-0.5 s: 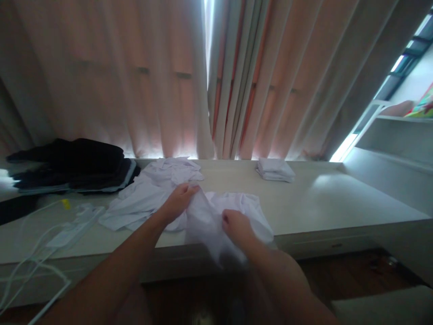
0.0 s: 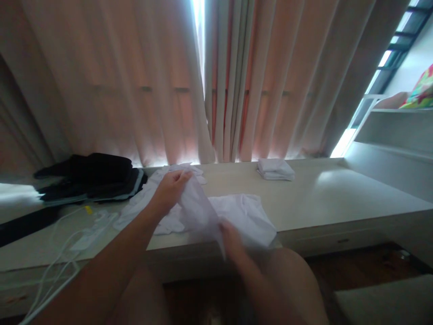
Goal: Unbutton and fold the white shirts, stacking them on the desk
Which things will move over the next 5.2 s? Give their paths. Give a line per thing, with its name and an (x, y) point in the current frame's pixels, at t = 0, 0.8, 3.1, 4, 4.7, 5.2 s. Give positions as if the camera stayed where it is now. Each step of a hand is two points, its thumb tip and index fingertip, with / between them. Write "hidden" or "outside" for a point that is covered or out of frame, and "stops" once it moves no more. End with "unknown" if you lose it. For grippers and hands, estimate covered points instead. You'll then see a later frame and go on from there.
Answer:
white button-up shirt: (223, 217) (211, 213) (211, 154) (218, 183) (213, 200) (211, 202)
left hand: (192, 173)/(190, 185) (170, 173)/(167, 162) unknown
right hand: (219, 222)/(215, 225) (235, 197)/(238, 195) (258, 78)/(263, 89) (259, 135)/(258, 132) (256, 156)/(258, 155) (258, 159)/(259, 157)

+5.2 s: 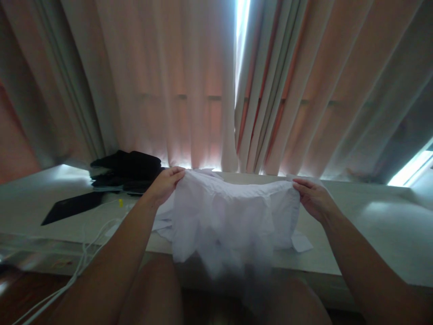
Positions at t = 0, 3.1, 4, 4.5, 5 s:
white button-up shirt: (233, 226) (209, 240) (216, 222) (223, 207) (221, 230)
left hand: (189, 173)/(189, 176) (167, 165)/(165, 171) (145, 150)/(147, 153) (176, 151)/(175, 155) (215, 198)/(217, 197)

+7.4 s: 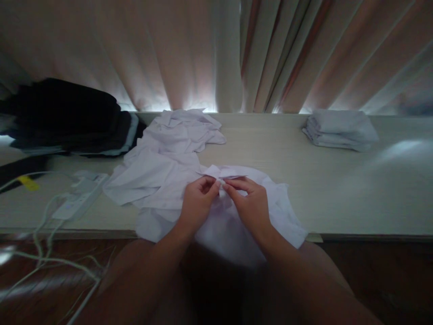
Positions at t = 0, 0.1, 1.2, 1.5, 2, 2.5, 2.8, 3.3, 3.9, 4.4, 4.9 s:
left hand: (220, 183)/(221, 189) (221, 183)/(222, 189) (224, 185)/(218, 181) (223, 186)/(218, 181) (223, 184)/(219, 177) (225, 183)/(226, 184) (216, 179)/(213, 184) (225, 184)/(222, 189) (223, 184)/(221, 192) stops
right hand: (224, 185)/(221, 182) (226, 185)/(221, 182) (227, 186)/(227, 188) (226, 188)/(226, 190) (229, 183)/(226, 182) (228, 180)/(226, 181) (231, 180)/(230, 181) (226, 186)/(224, 185) (227, 186)/(223, 184) (225, 188)/(221, 188) (224, 190)/(221, 189)

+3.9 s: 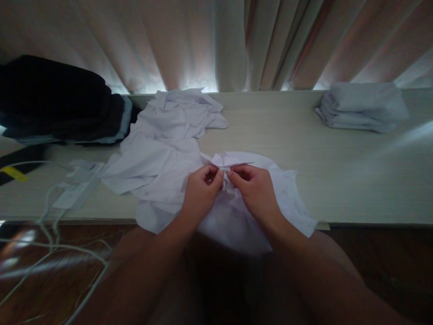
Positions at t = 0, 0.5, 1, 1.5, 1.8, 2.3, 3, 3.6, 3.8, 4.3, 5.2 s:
white button-up shirt: (226, 208) (228, 208) (228, 207) (227, 207) (227, 208) (224, 207) (223, 207) (226, 206) (231, 200) (226, 198) (227, 207)
left hand: (224, 172)/(222, 180) (223, 174)/(220, 181) (221, 175)/(220, 182) (220, 174)/(221, 180) (222, 174)/(222, 181) (218, 172)/(214, 182) (216, 172)/(209, 181) (215, 166)/(212, 174) (221, 184)/(219, 182) (205, 166)/(205, 178) (220, 179)/(219, 187)
right hand: (229, 173)/(224, 172) (226, 176)/(222, 176) (225, 178)/(222, 177) (224, 180)/(219, 181) (224, 179)/(223, 180) (219, 177)/(213, 176) (222, 167)/(224, 162) (232, 159)/(232, 167) (245, 147)/(245, 154) (230, 186)/(240, 185) (228, 182)/(225, 179)

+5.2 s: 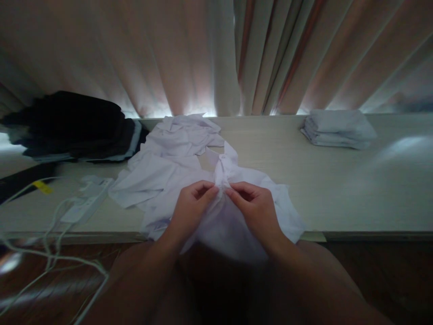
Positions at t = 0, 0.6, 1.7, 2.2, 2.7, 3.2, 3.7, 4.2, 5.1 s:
left hand: (219, 189)/(219, 196) (220, 190)/(217, 200) (219, 191)/(222, 205) (219, 195)/(221, 207) (226, 202)/(230, 204) (228, 200)/(233, 203) (226, 201)/(229, 209) (227, 201)/(228, 210) (217, 191)/(215, 197)
right hand: (226, 191)/(224, 189) (224, 195)/(219, 195) (222, 196)/(219, 194) (220, 197)/(216, 194) (224, 196)/(219, 194) (227, 197)/(223, 194) (228, 197)/(226, 196) (228, 199)/(227, 198) (225, 194)/(231, 203)

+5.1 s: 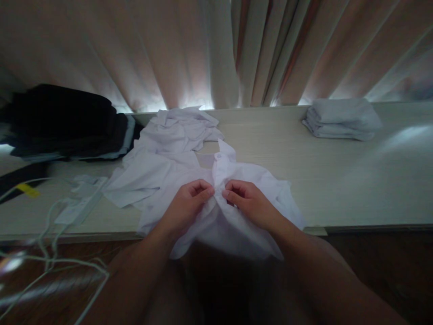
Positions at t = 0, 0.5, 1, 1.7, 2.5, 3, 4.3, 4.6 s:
left hand: (215, 190)/(213, 196) (213, 188)/(208, 195) (211, 183)/(208, 189) (199, 212)/(194, 213) (218, 194)/(214, 196) (226, 195)/(223, 199) (222, 194)/(213, 204) (222, 195)/(213, 205)
right hand: (223, 193)/(230, 202) (225, 193)/(231, 201) (226, 198)/(232, 205) (244, 194)/(256, 197) (229, 194)/(233, 188) (225, 195)/(226, 190) (224, 203)/(227, 203) (225, 201)/(223, 198)

